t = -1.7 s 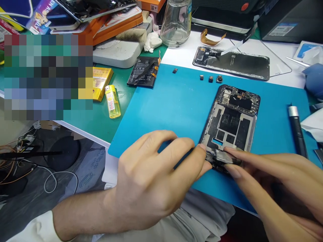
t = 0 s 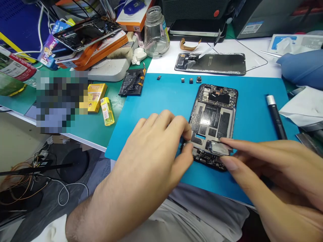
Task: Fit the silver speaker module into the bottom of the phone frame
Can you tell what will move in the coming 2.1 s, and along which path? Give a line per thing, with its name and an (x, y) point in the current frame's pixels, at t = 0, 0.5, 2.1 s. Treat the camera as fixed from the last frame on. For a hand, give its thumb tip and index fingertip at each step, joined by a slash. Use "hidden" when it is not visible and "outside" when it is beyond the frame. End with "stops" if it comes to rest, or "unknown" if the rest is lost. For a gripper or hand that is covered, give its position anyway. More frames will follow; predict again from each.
silver speaker module: (220, 149) (197, 150) (197, 152)
left hand: (180, 137)/(186, 142) (180, 143)/(181, 148) (190, 143)/(184, 149)
right hand: (205, 175)/(216, 154) (206, 154)/(199, 144) (207, 172)/(210, 149)

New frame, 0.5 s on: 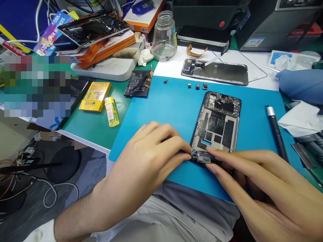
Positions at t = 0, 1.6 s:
left hand: (187, 149)/(187, 154) (197, 149)/(189, 155)
right hand: (213, 161)/(205, 151) (211, 178)/(214, 155)

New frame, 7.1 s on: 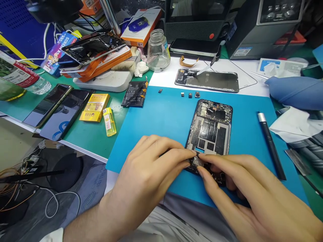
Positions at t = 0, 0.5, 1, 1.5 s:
left hand: (188, 160)/(195, 156) (190, 156)/(195, 156) (192, 154)/(192, 154) (191, 161)/(188, 159)
right hand: (203, 168)/(201, 156) (211, 165)/(206, 155) unknown

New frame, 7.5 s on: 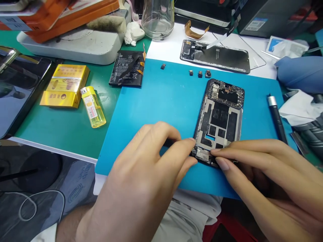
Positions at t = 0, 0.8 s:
left hand: (189, 145)/(190, 145) (186, 129)/(192, 130)
right hand: (214, 191)/(220, 168) (213, 156)/(204, 145)

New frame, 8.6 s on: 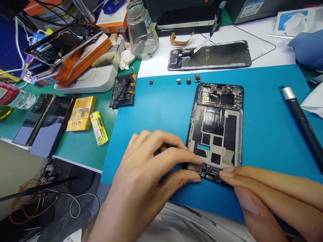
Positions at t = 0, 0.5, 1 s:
left hand: (198, 166)/(201, 162) (199, 170)/(198, 158) (181, 158)/(194, 153)

